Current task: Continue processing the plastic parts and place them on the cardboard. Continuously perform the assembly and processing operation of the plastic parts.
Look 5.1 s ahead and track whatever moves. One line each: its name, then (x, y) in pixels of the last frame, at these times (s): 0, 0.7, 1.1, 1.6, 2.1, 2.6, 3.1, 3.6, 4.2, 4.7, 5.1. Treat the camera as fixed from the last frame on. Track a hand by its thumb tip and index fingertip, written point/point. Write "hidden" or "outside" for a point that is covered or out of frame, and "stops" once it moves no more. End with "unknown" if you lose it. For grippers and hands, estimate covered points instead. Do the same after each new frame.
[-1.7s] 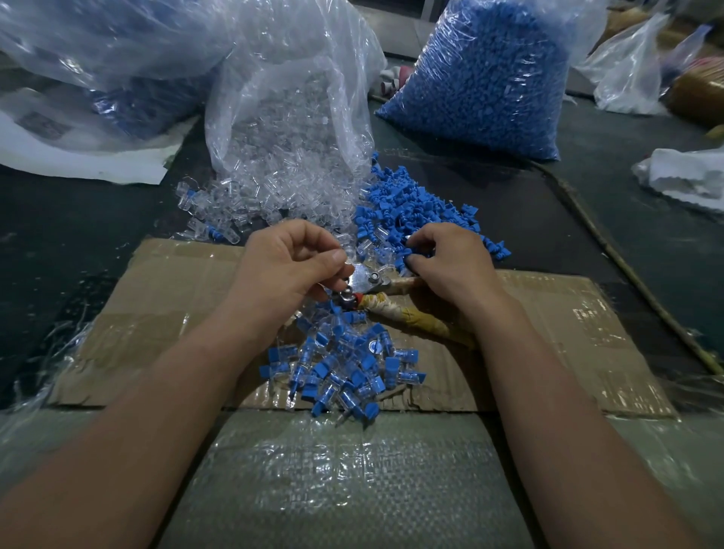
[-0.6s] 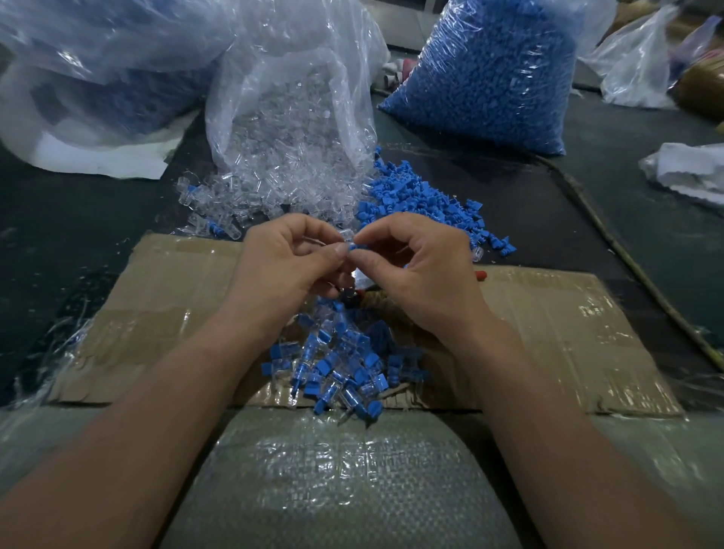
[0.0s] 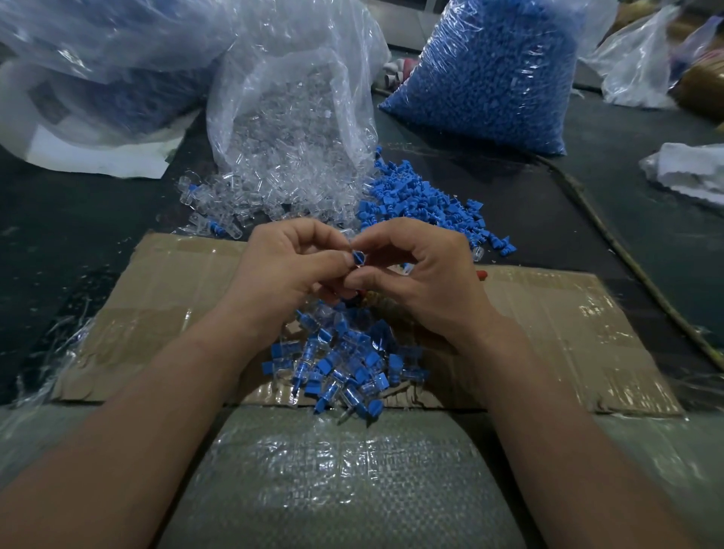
pliers with taped handles: (360, 299) (360, 299) (360, 299) (360, 299) (388, 300) (388, 291) (398, 231) (385, 239) (383, 246) (382, 247) (398, 260)
small blue and clear plastic part: (358, 258) (362, 253) (365, 257) (359, 250) (337, 234) (333, 231) (329, 225) (318, 211) (324, 214) (323, 213) (306, 222)
left hand: (354, 262)/(349, 253) (351, 257)/(354, 249) (359, 264)/(354, 252) (356, 256)/(351, 250) (332, 238)/(330, 233) (327, 236)/(327, 231) (324, 232)/(324, 226) (316, 216)/(313, 212) (324, 218)/(322, 213) (319, 218)/(322, 215) (301, 232)/(302, 227)
right hand: (343, 274)/(346, 238) (353, 267)/(355, 221) (354, 271)/(356, 225) (360, 268)/(363, 235) (406, 342)/(390, 260) (404, 314)/(389, 266) (418, 265)/(416, 234) (400, 271)/(392, 228) (392, 279)/(384, 234) (392, 278)/(380, 240) (416, 290)/(398, 243)

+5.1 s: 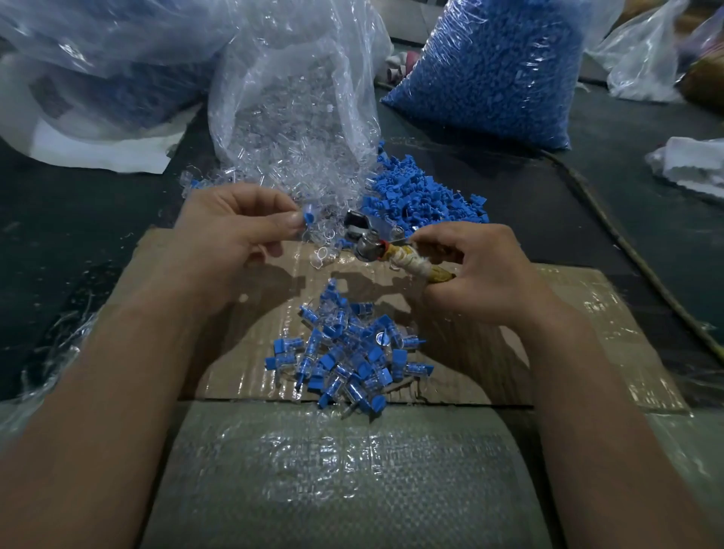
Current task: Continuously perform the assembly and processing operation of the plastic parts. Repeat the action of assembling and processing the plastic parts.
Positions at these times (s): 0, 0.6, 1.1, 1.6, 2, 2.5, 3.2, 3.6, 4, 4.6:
pliers with taped handles: (402, 256) (395, 288) (388, 295) (397, 303) stops
small blue and clear plastic part: hidden hidden hidden (342, 243) (341, 242) (346, 239) (358, 244) (359, 248) (362, 247) (364, 238)
left hand: (305, 227)/(305, 222) (318, 245)/(314, 242) (315, 245)/(312, 251) (340, 247)/(336, 239) (336, 241)/(334, 234) (342, 240)/(340, 235) (362, 255)/(357, 238) stops
right hand: (419, 286)/(402, 238) (414, 310)/(398, 267) (401, 333)/(395, 275) (463, 216)/(460, 220) (418, 247)/(411, 240) (408, 230)/(410, 215) (360, 250)/(353, 231) (352, 256)/(359, 244) (351, 255)/(356, 235) (358, 248)/(360, 204)

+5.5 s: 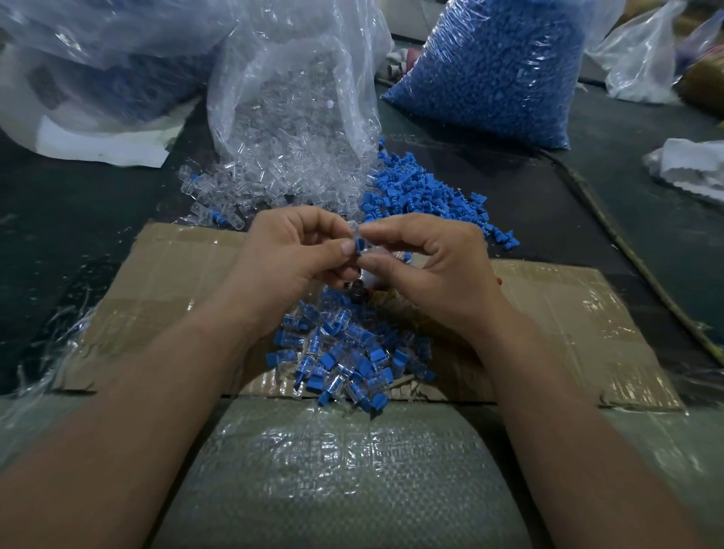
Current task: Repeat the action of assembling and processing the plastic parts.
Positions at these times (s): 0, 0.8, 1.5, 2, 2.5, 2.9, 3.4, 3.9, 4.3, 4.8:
pliers with taped handles: (382, 297) (393, 297) (423, 227) (393, 241) (394, 247) (390, 247) (394, 251) (390, 277) (387, 284) (387, 290)
small blue and clear plastic part: (360, 242) (341, 225) (335, 218) (338, 214) (340, 218) (339, 219) (321, 205) (345, 293) hidden hidden
left hand: (356, 250)/(354, 243) (331, 231)/(334, 225) (328, 225)/(329, 217) (336, 219)/(335, 211) (333, 225)/(339, 219) (331, 226)/(336, 220) (314, 213)/(318, 204) (339, 299)/(345, 290) (332, 245)/(332, 245) (308, 222)/(310, 217)
right hand: (358, 255)/(357, 221) (409, 328)/(395, 269) (435, 260)/(427, 234) (402, 271)/(401, 238) (398, 274)/(390, 251) (399, 274)/(394, 258) (396, 276)/(397, 251) (384, 305)/(391, 269) (380, 319)/(388, 270) (379, 327)/(383, 254)

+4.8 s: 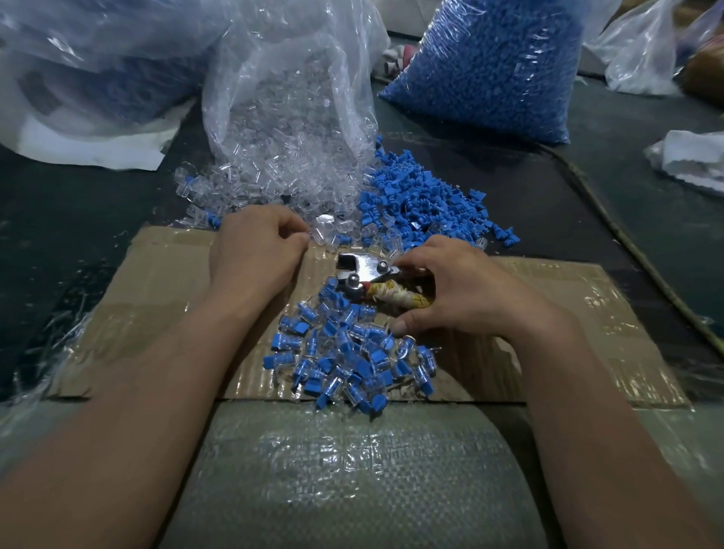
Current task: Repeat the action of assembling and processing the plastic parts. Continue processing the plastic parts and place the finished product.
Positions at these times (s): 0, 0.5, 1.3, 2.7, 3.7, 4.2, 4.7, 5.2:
small blue and clear plastic part: hidden (318, 231) (334, 235) (355, 233) (358, 246) stops
left hand: (307, 223)/(309, 218) (307, 233)/(315, 229) (329, 236)/(332, 229) (352, 243)/(348, 234) (356, 253)/(357, 243) (357, 252)/(360, 247) (355, 258)/(359, 253) (358, 258)/(363, 249)
right hand: (380, 327)/(382, 253) (401, 283)/(403, 250) (408, 238)/(416, 225) (361, 231)/(357, 224) (352, 256)/(351, 223) (355, 254)/(356, 223) (355, 258)/(352, 228) (353, 261)/(350, 228)

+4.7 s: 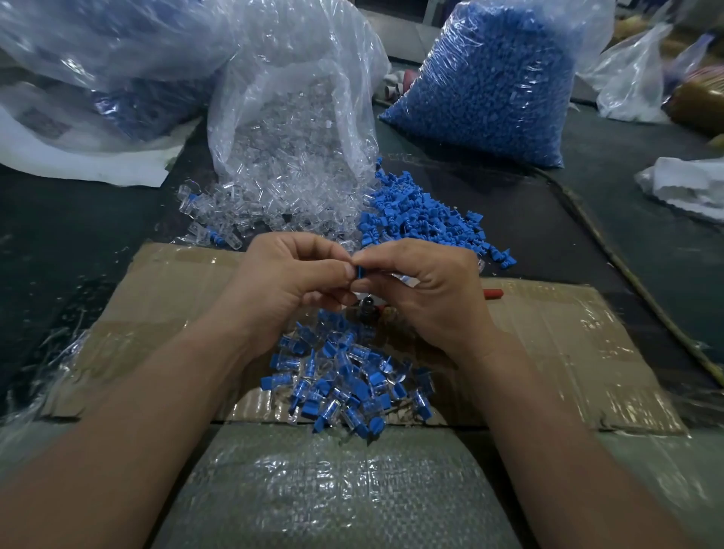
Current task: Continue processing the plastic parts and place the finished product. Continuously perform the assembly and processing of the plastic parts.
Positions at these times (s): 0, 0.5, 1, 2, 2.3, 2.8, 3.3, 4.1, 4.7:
pliers with taped handles: (373, 306) (373, 306) (399, 314) (416, 253) (400, 260) (394, 267) (392, 271) (397, 273) (395, 304)
small blue and clear plastic part: (359, 272) (358, 271) (347, 257) (337, 243) (337, 240) (339, 242) (337, 245) (327, 233) (373, 333)
left hand: (354, 280)/(358, 275) (357, 280)/(362, 272) (345, 264)/(347, 259) (334, 249)/(332, 242) (334, 246)/(333, 239) (334, 246)/(337, 241) (331, 249)/(337, 245) (320, 237)/(324, 233) (372, 339)/(377, 326)
right hand: (354, 279)/(351, 250) (352, 282)/(350, 250) (415, 354)/(409, 287) (429, 281)/(426, 250) (412, 287)/(410, 255) (403, 294)/(402, 268) (403, 294)/(395, 280) (405, 300)/(392, 265) (394, 343)/(392, 274)

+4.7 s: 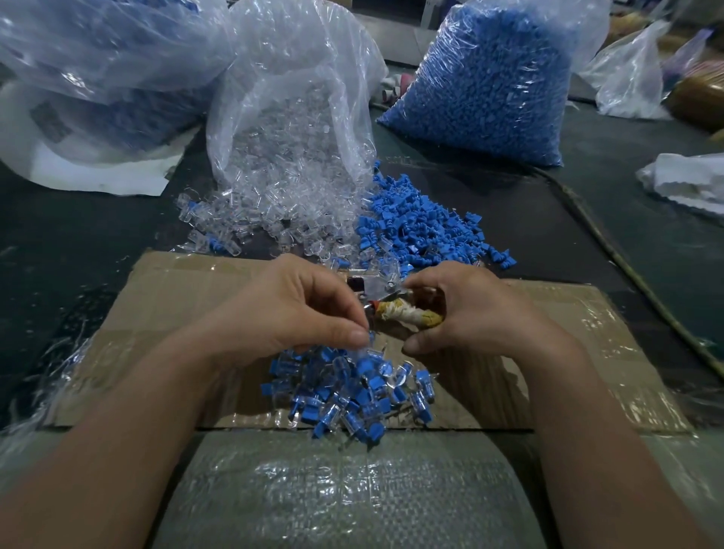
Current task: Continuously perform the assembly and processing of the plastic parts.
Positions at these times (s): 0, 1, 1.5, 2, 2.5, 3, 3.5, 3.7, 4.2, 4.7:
pliers with taped handles: (394, 308) (374, 311) stops
small blue and clear plastic part: hidden hidden (337, 277) (340, 263) (345, 260) (353, 258) (353, 262) (351, 269) (358, 273) (360, 272)
left hand: (369, 344)/(374, 331) (338, 276)/(328, 272) (338, 278)/(331, 262) (336, 266)/(333, 258) (338, 262)/(339, 254) (351, 266)/(347, 254) (352, 268)/(350, 255) (355, 274)/(354, 268) (346, 276)/(352, 268) (350, 278)/(353, 267)
right hand: (393, 347)/(391, 278) (421, 271)/(425, 265) (440, 245)/(434, 241) (414, 258)/(415, 255) (413, 235)/(403, 227) (359, 254)/(357, 252) (342, 268)/(355, 265) (342, 281)/(344, 250) (352, 280)/(350, 241) (358, 280)/(355, 249)

